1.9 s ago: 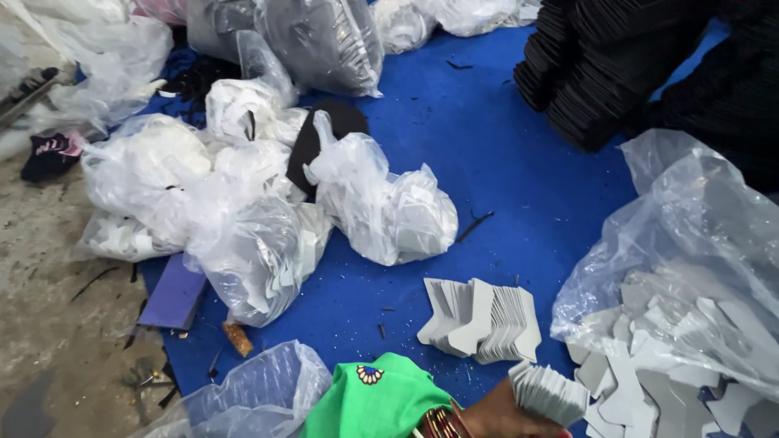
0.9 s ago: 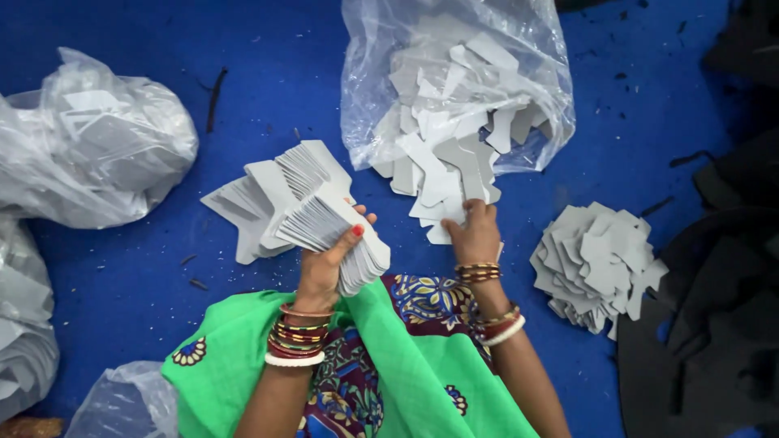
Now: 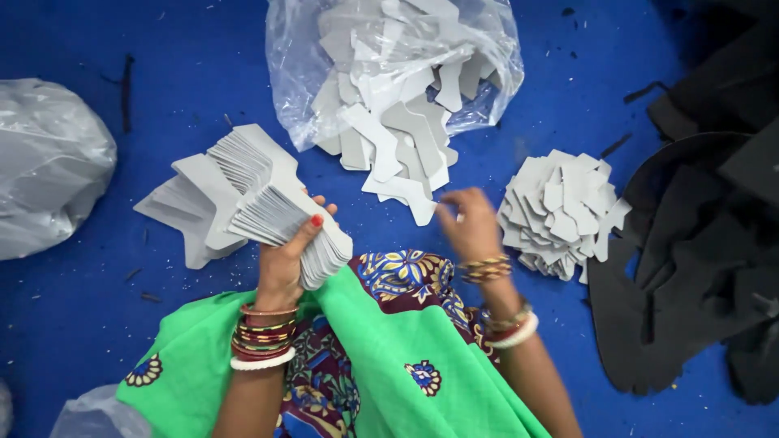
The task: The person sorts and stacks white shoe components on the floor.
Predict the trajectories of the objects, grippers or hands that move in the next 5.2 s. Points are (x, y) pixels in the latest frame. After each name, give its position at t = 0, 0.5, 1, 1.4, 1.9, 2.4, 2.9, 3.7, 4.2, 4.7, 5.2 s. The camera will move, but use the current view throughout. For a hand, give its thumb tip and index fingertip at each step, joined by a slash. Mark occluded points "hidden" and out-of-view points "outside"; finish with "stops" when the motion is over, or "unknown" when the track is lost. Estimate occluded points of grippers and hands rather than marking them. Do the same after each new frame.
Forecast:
white angled shoe component: (402, 193) (408, 202) (426, 210) (556, 188) hidden hidden hidden hidden hidden hidden hidden
white notched shoe component: (375, 137) (375, 137) (375, 137) (375, 137) (374, 145) (569, 194) hidden hidden hidden hidden hidden
grey-white shoe component: hidden hidden hidden (413, 133) (413, 133) (413, 133) (415, 135) (586, 205) hidden hidden hidden
white angled shoe component: hidden hidden hidden hidden hidden hidden hidden (412, 173) (388, 157) (399, 138) (304, 208)
left hand: (321, 220)/(305, 191) (332, 221)/(319, 192) (331, 222)/(316, 195) (330, 220)/(315, 192) (322, 219)/(310, 194) (325, 222)/(310, 193) (323, 223)/(309, 197) (331, 221)/(315, 195) (323, 223)/(312, 196) (317, 217)/(319, 189) (318, 227)/(323, 194)
right hand: (443, 206)/(452, 198) (421, 229)/(440, 219) (452, 224)/(459, 223) (531, 211)/(534, 199) (393, 158)/(399, 146) (542, 220)/(546, 188) (410, 154)/(419, 138) (606, 213)/(597, 188) (400, 168)/(404, 149) (421, 164)/(420, 151) (368, 214)/(340, 208)

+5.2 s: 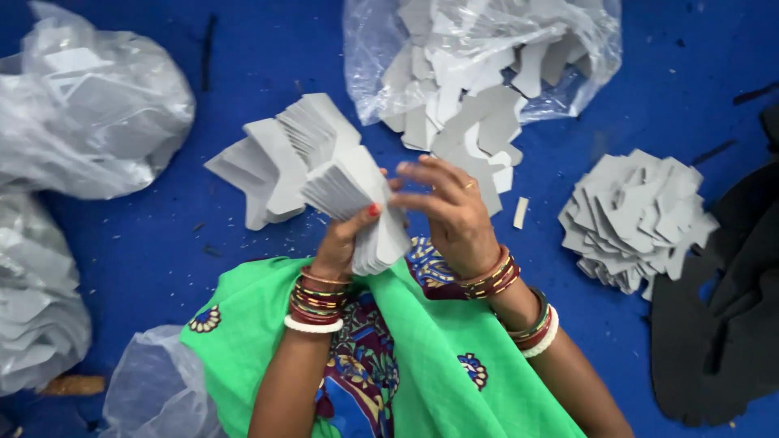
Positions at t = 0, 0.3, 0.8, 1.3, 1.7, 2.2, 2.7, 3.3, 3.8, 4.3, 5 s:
white shoe component: (497, 170) (493, 165) (652, 197) (642, 185) (618, 186) (623, 169) (603, 174) hidden hidden hidden hidden
wide white shoe component: (457, 187) (457, 187) (457, 187) (457, 187) (457, 187) (457, 187) (457, 187) (457, 187) (458, 183) (645, 218) hidden
curved grey shoe component: (455, 140) (455, 140) (455, 140) (455, 140) (455, 140) (455, 140) (455, 140) (455, 140) (455, 140) (455, 140) (473, 181)
left hand: (378, 208)/(384, 175) (378, 203)/(373, 164) (384, 204)/(377, 170) (391, 207)/(383, 173) (397, 206)/(388, 173) (392, 208)/(382, 176) (387, 207)/(377, 174) (386, 208)/(377, 175) (389, 205)/(381, 173) (394, 204)/(385, 173) (400, 206)/(392, 177)
right hand: (433, 202)/(406, 193) (475, 188)/(491, 162) (638, 192)/(649, 182) (594, 205)/(573, 196) (581, 215)/(619, 200) (576, 189)/(581, 182) (589, 201)/(589, 194) (489, 182)/(500, 166) (473, 205)/(476, 187) (655, 225)/(650, 212) (491, 205)/(500, 195)

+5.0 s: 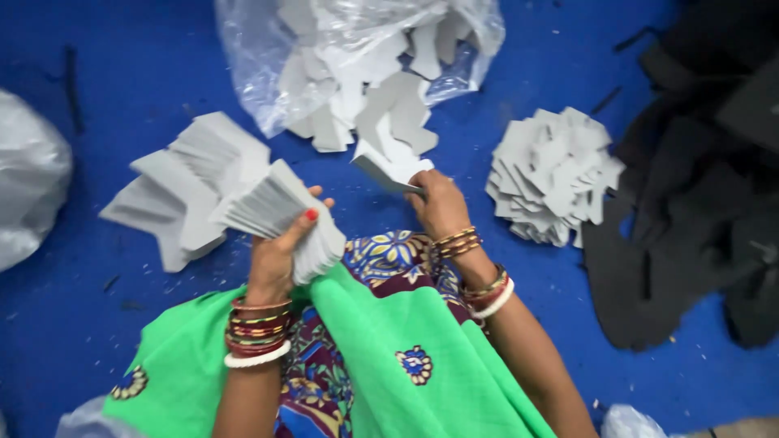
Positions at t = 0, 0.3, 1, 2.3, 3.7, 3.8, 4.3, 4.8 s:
fanned stack of white shoe components: (284, 214) (284, 214) (294, 213) (269, 215) (274, 215) (271, 219) (263, 235) (263, 232)
curved grey shoe component: (383, 174) (562, 145) hidden hidden hidden hidden hidden hidden
white angled shoe component: hidden hidden hidden (409, 121) (308, 194) (294, 206) (279, 228) (281, 228)
grey notched shoe component: hidden hidden hidden (374, 107) (374, 107) (374, 107) (407, 137) (550, 149)
left hand: (314, 215)/(302, 186) (313, 214)/(298, 182) (314, 211)/(304, 183) (292, 212)/(292, 184) (293, 217)/(288, 177) (294, 223)/(288, 180) (272, 247)/(286, 196) (273, 240)/(274, 190)
right hand: (413, 192)/(419, 181) (559, 181)/(569, 171) (412, 186)/(422, 172) (440, 130)/(444, 109) (352, 211)/(345, 179) (332, 228)/(329, 198) (407, 151)/(415, 127) (544, 161)/(561, 151)

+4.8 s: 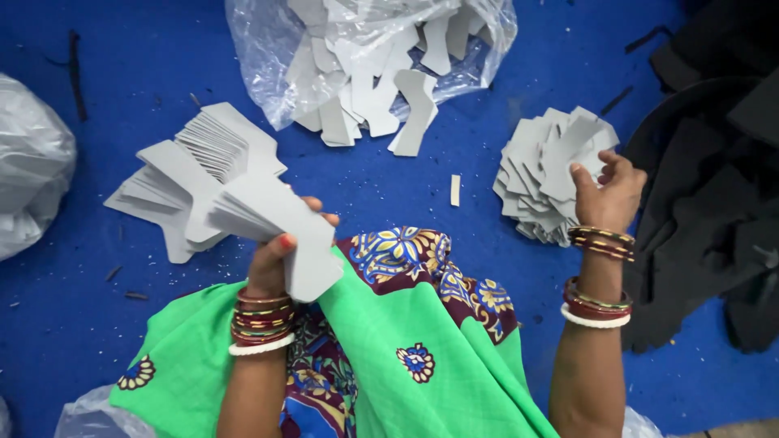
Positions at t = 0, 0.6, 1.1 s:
white notched shoe component: (415, 112) (411, 143) (492, 193)
left hand: (288, 238)/(289, 187) (302, 235)/(313, 201) (301, 229)/(316, 198)
right hand: (560, 165)/(577, 155) (427, 124)/(430, 106) (531, 193)/(525, 184)

